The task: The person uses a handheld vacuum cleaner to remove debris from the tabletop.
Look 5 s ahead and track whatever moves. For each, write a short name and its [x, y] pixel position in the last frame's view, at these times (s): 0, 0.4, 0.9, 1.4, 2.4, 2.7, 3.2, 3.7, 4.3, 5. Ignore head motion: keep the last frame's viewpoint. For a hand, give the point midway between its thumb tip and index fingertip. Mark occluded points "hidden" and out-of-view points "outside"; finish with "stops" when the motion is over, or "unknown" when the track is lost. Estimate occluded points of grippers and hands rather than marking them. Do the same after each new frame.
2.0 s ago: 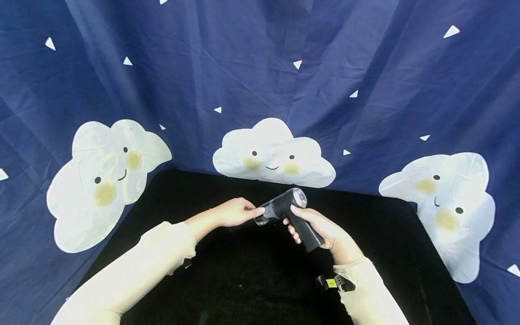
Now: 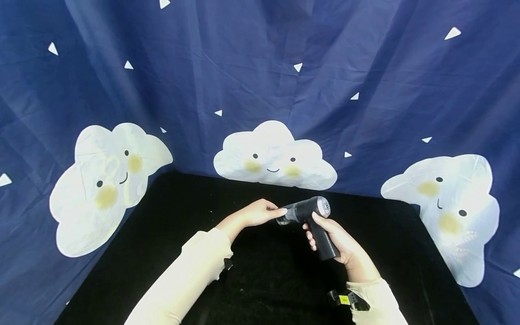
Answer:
black handheld vacuum cleaner: [307, 209] [304, 209] [309, 210] [308, 207] [277, 204] [269, 204] [261, 205] [266, 203] [258, 201] [257, 200]
left hand: [282, 216] [280, 212] [284, 215] [282, 209] [254, 200] [247, 200] [239, 201] [244, 199] [236, 199] [235, 199]
right hand: [308, 223] [305, 222] [309, 224] [307, 221] [277, 214] [268, 213] [259, 214] [264, 213] [257, 212] [254, 210]

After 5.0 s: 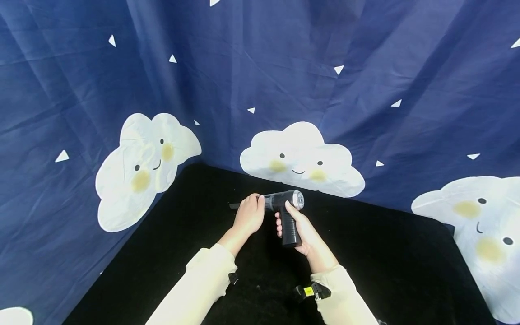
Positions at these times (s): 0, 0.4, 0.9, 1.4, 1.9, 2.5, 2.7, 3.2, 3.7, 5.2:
black handheld vacuum cleaner: [283, 200] [284, 197] [279, 195] [285, 191] [293, 180] [294, 183] [299, 183] [317, 180] [333, 184] [325, 209]
left hand: [259, 197] [260, 193] [257, 192] [262, 188] [275, 182] [276, 187] [281, 188] [299, 190] [309, 192] [300, 208]
right hand: [279, 210] [281, 207] [277, 205] [282, 201] [292, 190] [294, 194] [300, 194] [321, 193] [337, 197] [328, 224]

